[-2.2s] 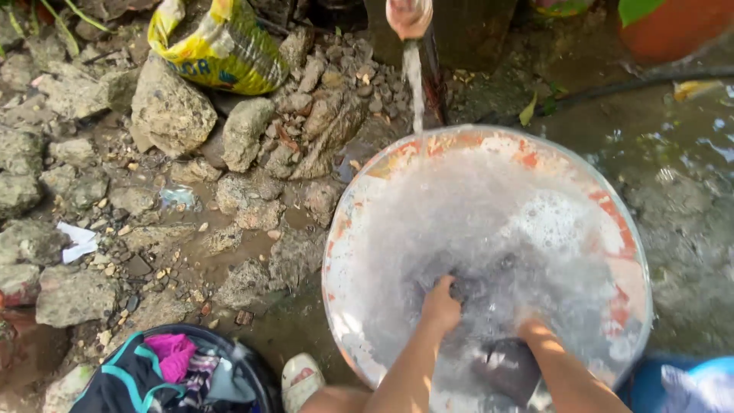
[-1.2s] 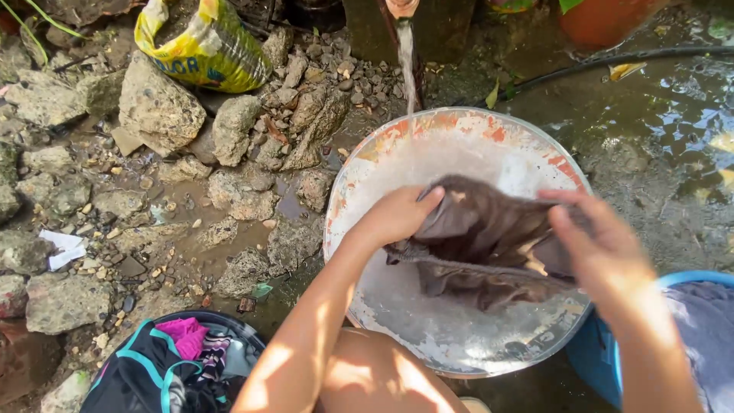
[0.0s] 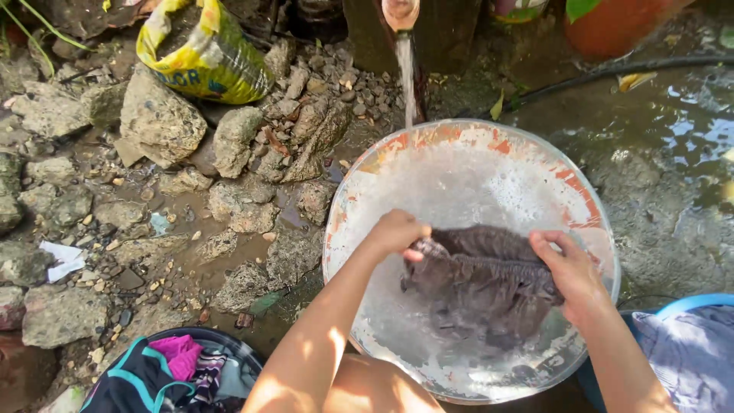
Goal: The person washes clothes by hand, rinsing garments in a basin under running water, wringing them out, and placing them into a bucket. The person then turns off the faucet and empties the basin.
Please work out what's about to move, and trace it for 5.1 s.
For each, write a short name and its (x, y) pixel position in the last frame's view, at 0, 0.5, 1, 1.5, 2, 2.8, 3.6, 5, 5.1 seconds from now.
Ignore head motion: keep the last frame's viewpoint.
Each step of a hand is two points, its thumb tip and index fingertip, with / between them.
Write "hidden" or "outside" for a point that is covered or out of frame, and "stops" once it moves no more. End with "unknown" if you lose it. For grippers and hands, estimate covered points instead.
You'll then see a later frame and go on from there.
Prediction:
grey shorts: (482, 281) (556, 240) (519, 251) (565, 257) (499, 298) (418, 296) outside hidden hidden
left hand: (427, 231)/(422, 238) (525, 322)/(398, 185) (485, 208)/(475, 162) (447, 192)/(463, 173) (490, 203)/(505, 217) (387, 216)/(399, 203) outside (292, 243)/(293, 196) (384, 230)/(382, 193)
right hand: (535, 237)/(536, 244) (560, 154)/(547, 120) (592, 266)/(553, 265) (613, 195)/(571, 179) (494, 374)/(499, 339) (440, 298)/(443, 272) outside/(160, 381) (530, 247)/(538, 196) (615, 295)/(645, 219)

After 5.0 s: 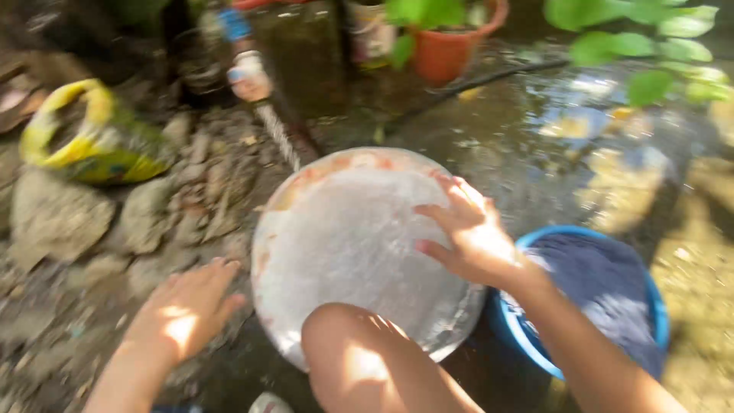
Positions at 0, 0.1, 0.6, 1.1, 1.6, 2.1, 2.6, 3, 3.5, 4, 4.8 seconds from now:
lavender-blue garment: (591, 298) (591, 298) (588, 306) (589, 281) (514, 195) (394, 286) (394, 305) (347, 258) (383, 274) (398, 297) (388, 223)
left hand: (238, 301)/(233, 260) (315, 270)/(310, 240) (466, 285)/(462, 240) (592, 312)/(591, 265) (470, 216)/(464, 203) (375, 324)/(370, 287) (359, 290)/(360, 290) (317, 237)/(317, 221) (351, 312)/(364, 287) (383, 325)/(370, 302) (394, 227)/(380, 195)
right hand: (423, 254)/(420, 215) (497, 276)/(500, 216) (593, 298)/(610, 281) (613, 256)/(630, 239) (574, 201)/(569, 180) (423, 326)/(404, 288) (418, 301)/(419, 291) (378, 258)/(379, 246) (405, 275)/(402, 261) (412, 279)/(418, 271) (427, 220)/(413, 230)

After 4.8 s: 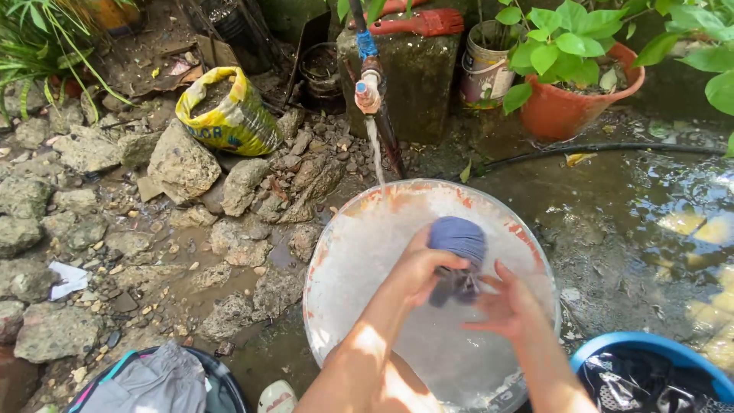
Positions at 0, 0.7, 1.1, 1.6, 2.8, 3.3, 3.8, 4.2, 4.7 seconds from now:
lavender-blue garment: (455, 255) (419, 239) (429, 234) (422, 280) outside outside (165, 410) stops
black shorts with white print: (648, 384) (648, 384) (648, 384) (648, 384) (648, 384) (648, 384) (648, 384) (648, 384) outside
left hand: (462, 261)/(456, 225) (403, 204)/(391, 190) (416, 201)/(420, 208) (427, 264)/(428, 271) outside outside outside (330, 326)/(330, 288) (429, 363)/(429, 294)
right hand: (497, 264)/(479, 270) (466, 228)/(423, 228) (436, 220)/(448, 228) (404, 316)/(404, 305) outside outside outside/(200, 375) outside/(635, 345) outside

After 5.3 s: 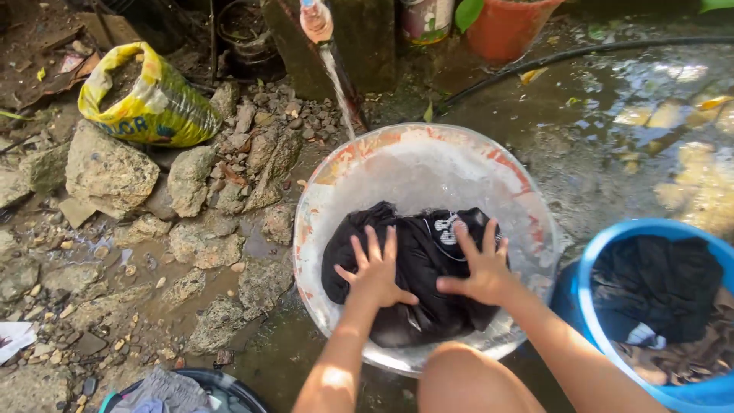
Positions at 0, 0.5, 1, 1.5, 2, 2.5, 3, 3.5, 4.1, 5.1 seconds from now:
black shorts with white print: (411, 273) (420, 273) (407, 237) (417, 240) (446, 254) (422, 243) (426, 252) (450, 217) (379, 238) (404, 251)
left hand: (417, 302)/(384, 229) (427, 303)/(414, 261) (436, 273)/(436, 267) (406, 326)/(388, 255) (385, 242)/(371, 239) (443, 309)/(411, 266) (382, 259)/(389, 255) (341, 194)/(335, 186) (411, 285)/(399, 248) (371, 282)/(363, 275)
right hand: (439, 289)/(459, 228) (461, 296)/(462, 282) (429, 272)/(434, 238) (468, 231)/(462, 231) (492, 196)/(507, 171) (460, 291)/(446, 261) (468, 261)/(468, 254) (510, 174)/(510, 125) (445, 301)/(431, 273) (455, 277)/(466, 246)

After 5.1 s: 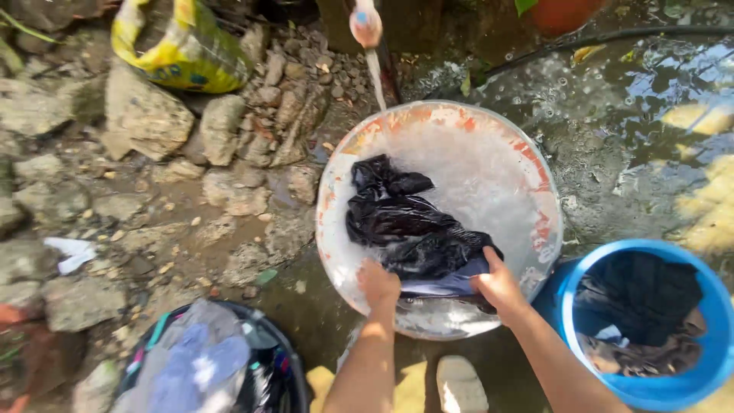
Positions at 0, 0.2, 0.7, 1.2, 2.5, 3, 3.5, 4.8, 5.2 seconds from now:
black shorts with white print: (415, 235) (434, 259) hidden hidden hidden hidden hidden hidden hidden
left hand: (385, 276)/(377, 266) (387, 322)/(382, 302) unknown
right hand: (473, 283)/(486, 249) (503, 317)/(525, 258) unknown

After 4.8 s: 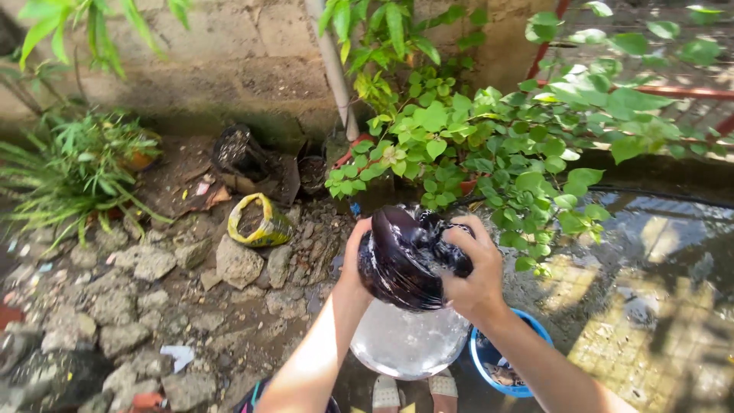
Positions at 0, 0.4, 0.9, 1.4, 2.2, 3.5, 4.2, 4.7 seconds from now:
black shorts with white print: (407, 258) (425, 253) (426, 262) (415, 265) outside outside outside outside
left hand: (371, 217)/(392, 222) (422, 191)/(440, 203) (446, 207)/(456, 217) (390, 226)/(394, 231) outside outside outside/(338, 401) (440, 369)/(423, 338)
right hand: (442, 267)/(446, 239) (466, 283)/(459, 252) (459, 295)/(443, 267) (441, 258)/(439, 238) outside outside outside/(426, 408) (507, 381)/(515, 362)

